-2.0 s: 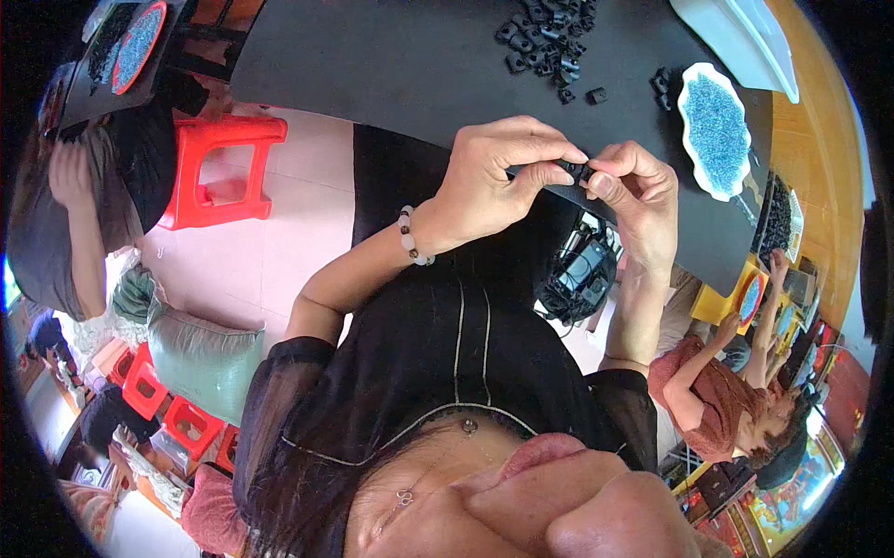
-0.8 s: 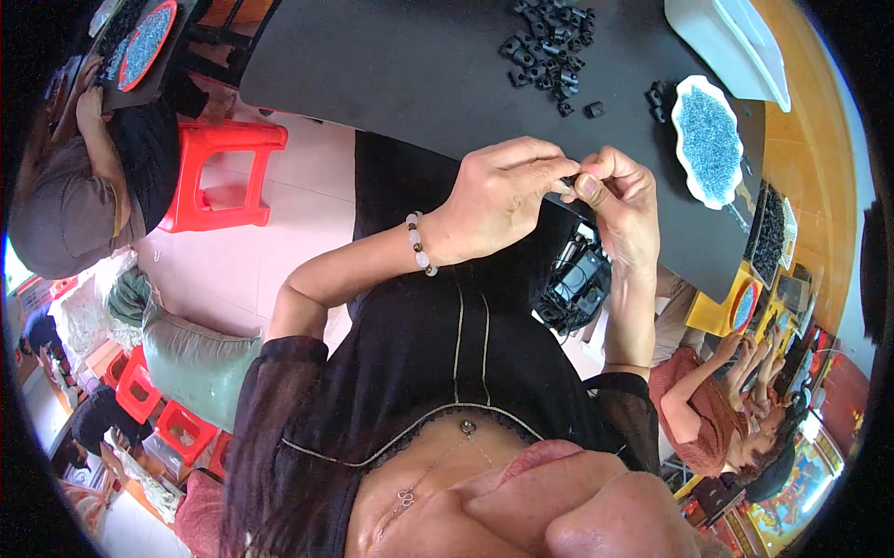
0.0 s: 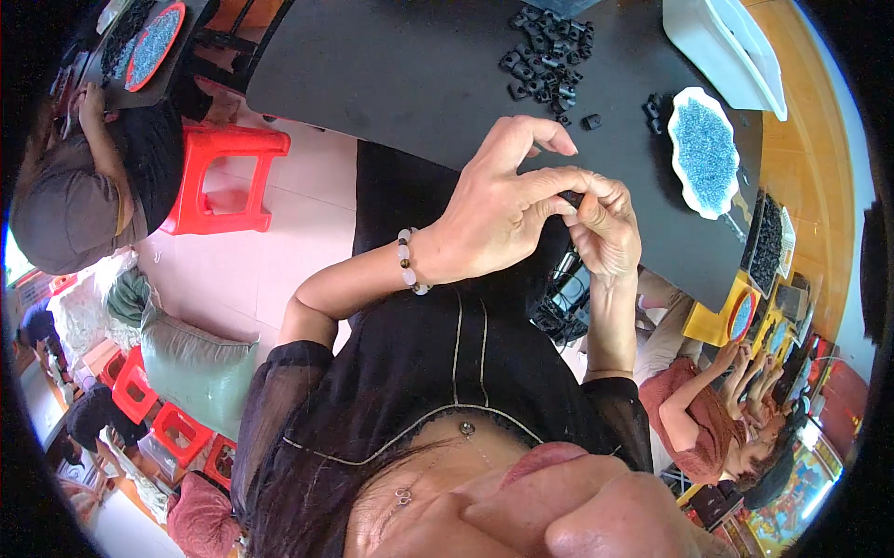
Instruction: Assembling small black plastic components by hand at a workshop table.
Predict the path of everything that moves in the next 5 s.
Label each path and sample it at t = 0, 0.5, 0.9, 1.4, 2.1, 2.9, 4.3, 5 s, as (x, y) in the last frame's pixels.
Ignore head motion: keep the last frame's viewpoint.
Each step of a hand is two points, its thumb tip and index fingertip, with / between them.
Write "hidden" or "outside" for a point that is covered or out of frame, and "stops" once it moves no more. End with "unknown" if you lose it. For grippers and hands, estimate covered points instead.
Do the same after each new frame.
black plastic cord lock assembly: (571, 199) (570, 168) (567, 165) hidden hidden hidden hidden hidden
small black plastic housing: (591, 121) (591, 121) (591, 121) (591, 121) (573, 130) (553, 141) (568, 155) hidden
left hand: (560, 198)/(584, 183) (554, 178)/(568, 152) (562, 181)/(575, 141) (524, 143)/(541, 146) (568, 157)/(575, 141) (555, 158)/(562, 134) (564, 167)/(572, 144) unknown
right hand: (595, 204)/(557, 178) (624, 173)/(574, 166) (579, 170)/(576, 163) (702, 61)/(700, 43) (565, 173)/(575, 147) (689, 128)/(689, 119) (584, 151)/(601, 129) (597, 129)/(602, 117)

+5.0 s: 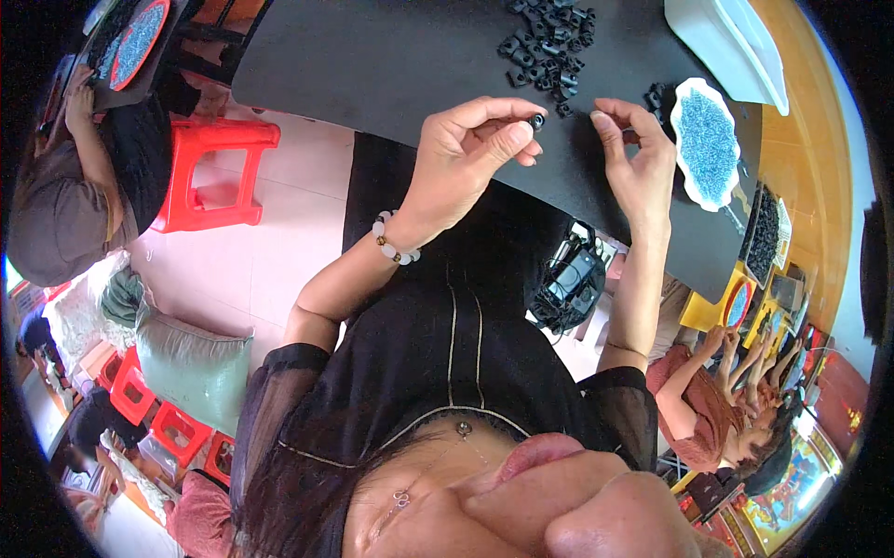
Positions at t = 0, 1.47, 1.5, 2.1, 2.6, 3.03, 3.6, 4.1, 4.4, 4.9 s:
small black plastic housing: hidden (574, 174) (574, 174) (576, 185) (578, 197) (587, 171) (589, 191) (583, 177) (587, 165) hidden
small black plastic plunger: (563, 109) (597, 180) (599, 182) (589, 188) (586, 198) (598, 175) (602, 194) (596, 181) (598, 169) hidden
right hand: (599, 117)/(605, 105) (594, 192)/(602, 179) (595, 193)/(604, 180) (584, 195)/(594, 189) (577, 198)/(589, 198) (607, 184)/(591, 157) (620, 193)/(565, 167) (625, 170)/(563, 157) (637, 165)/(598, 150) (666, 109)/(660, 100)

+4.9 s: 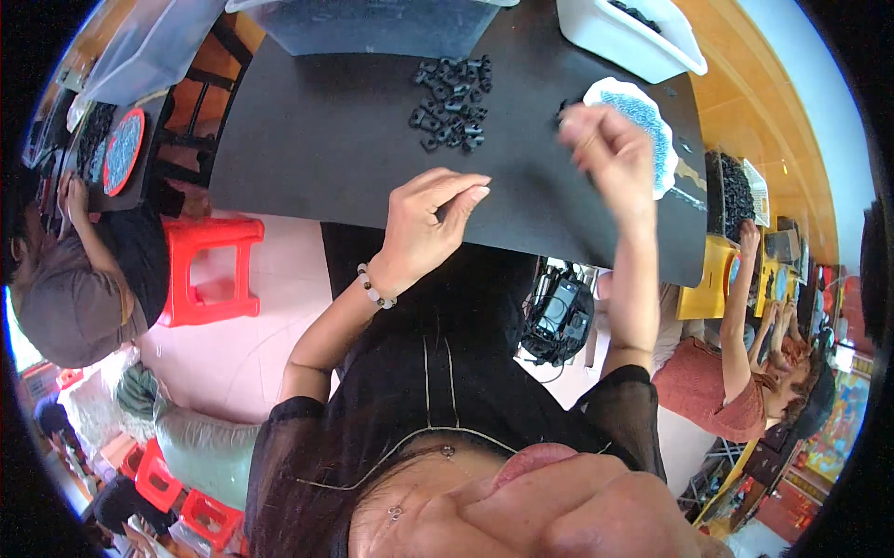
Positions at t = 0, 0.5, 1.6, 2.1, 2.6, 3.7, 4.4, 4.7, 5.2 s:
small black plastic housing: hidden hidden (489, 195) (474, 161) (468, 169) (482, 187) (441, 168) (445, 170) (452, 175)
tiny metal spring: hidden hidden hidden hidden hidden (525, 179) (447, 165) (449, 167) (458, 172)
left hand: (484, 192)/(486, 176) (483, 191)/(486, 184) (486, 202)/(488, 181) (469, 172)/(469, 160) (475, 182)/(474, 166) (483, 203)/(482, 177) (457, 185)/(446, 160) (453, 184)/(435, 157) (459, 190)/(448, 163)
right hand: (569, 125)/(565, 117) (534, 105)/(532, 91) (497, 183)/(488, 178) (647, 130)/(652, 119) (659, 129)/(660, 124) (543, 179)/(544, 161) (511, 166)/(505, 139) (479, 142)/(472, 128) (476, 146)/(472, 133)

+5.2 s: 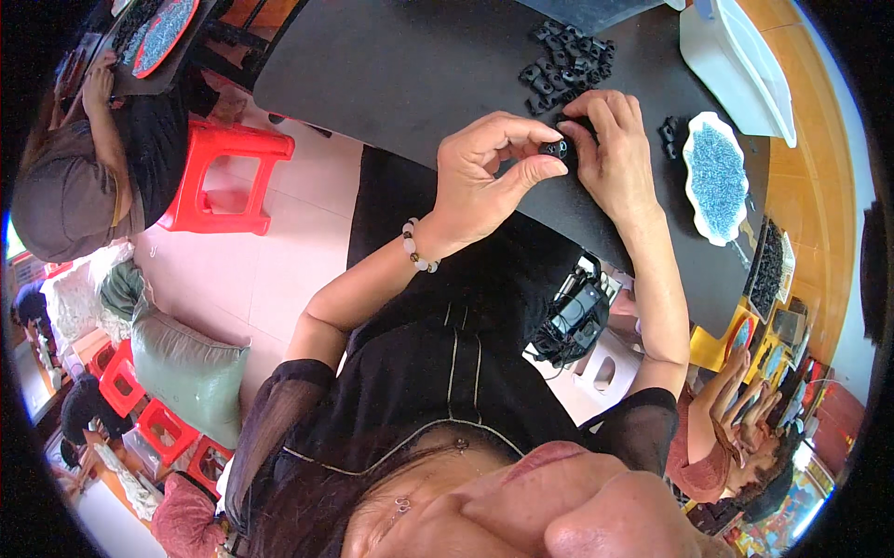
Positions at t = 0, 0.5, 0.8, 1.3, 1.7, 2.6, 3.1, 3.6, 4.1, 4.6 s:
small black plastic housing: (555, 149) (558, 154) (569, 172) (570, 182) (573, 189) (575, 173) (572, 174) (576, 181) stops
small black plastic plunger: hidden (591, 137) (597, 185) (587, 186) (586, 190) (590, 180) (598, 174) (597, 186) (588, 190) (589, 191)
tiny metal spring: (562, 148) (566, 154) (577, 173) hidden hidden hidden hidden hidden hidden hidden
left hand: (557, 168)/(553, 135) (562, 175)/(563, 145) (567, 187)/(571, 160) (569, 197)/(573, 173) (571, 200)/(574, 177) (572, 189)/(576, 163) (571, 191)/(575, 163) (571, 194)/(575, 168) stops
right hand: (575, 127)/(576, 111) (597, 143)/(600, 127) (602, 191)/(602, 169) (590, 196)/(596, 183) (585, 198)/(592, 191) (594, 185)/(596, 169) (603, 183)/(600, 165) (608, 190)/(601, 182) (590, 193)/(590, 186) (593, 192)/(592, 190)

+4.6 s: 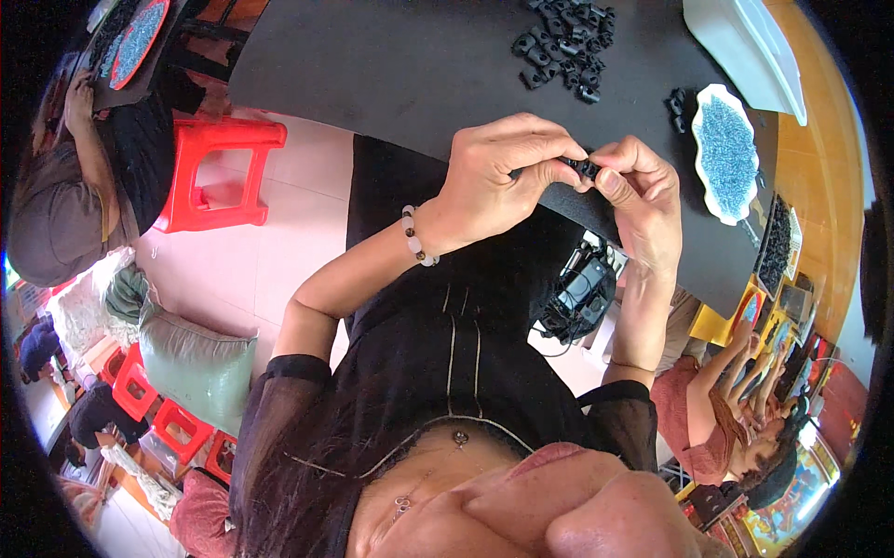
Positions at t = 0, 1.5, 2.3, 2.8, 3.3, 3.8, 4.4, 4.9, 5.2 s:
small black plastic housing: (578, 166) (575, 170) (574, 171) (573, 180) (598, 212) (595, 213) (600, 176) (602, 196) (595, 198)
small black plastic plunger: (592, 170) (591, 172) (582, 172) (579, 182) (605, 214) (602, 217) (606, 178) (616, 196) (607, 199)
left hand: (578, 175)/(579, 151) (577, 179)/(578, 156) (568, 175)/(571, 154) (562, 175)/(576, 166) (585, 214)/(610, 197) (586, 228)/(612, 203) (579, 172)/(600, 160) (582, 205)/(613, 185) (585, 207)/(609, 183)
right hand: (597, 171)/(596, 169) (597, 174)/(596, 171) (581, 172)/(584, 177) (582, 181)/(588, 186) (619, 219)/(579, 181) (622, 215)/(582, 186) (623, 167)/(585, 153) (643, 183)/(586, 176) (638, 182)/(579, 177)

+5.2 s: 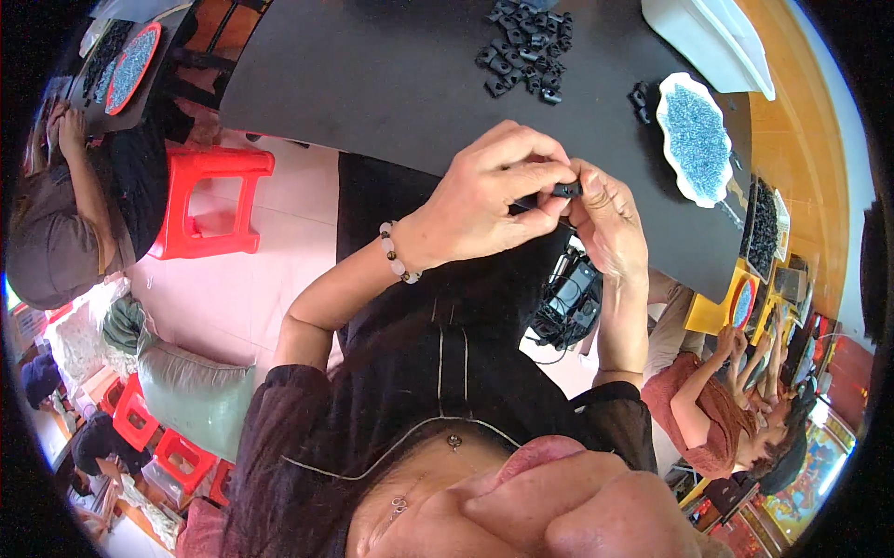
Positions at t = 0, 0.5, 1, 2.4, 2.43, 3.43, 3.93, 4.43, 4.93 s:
small black plastic housing: (550, 96) (550, 96) (550, 93) (539, 121) (539, 121) (537, 125) (547, 140) (555, 153) (564, 167)
tiny metal spring: hidden hidden hidden hidden hidden hidden (706, 138) (655, 191) hidden
left hand: (554, 200)/(574, 173) (517, 150)/(517, 150) (526, 150)/(526, 148) (541, 138)/(546, 119) (541, 137)/(545, 119) (541, 136)/(551, 117) (704, 140)/(692, 126) (674, 117)/(666, 98) (555, 168)/(566, 152)
right hand: (601, 169)/(547, 172) (732, 10)/(739, 2) (559, 108)/(568, 91) (697, 129)/(698, 119) (698, 130)/(699, 121) (720, 121)/(715, 130) (722, 133)/(701, 140) (711, 115)/(713, 119) (653, 195)/(659, 190)

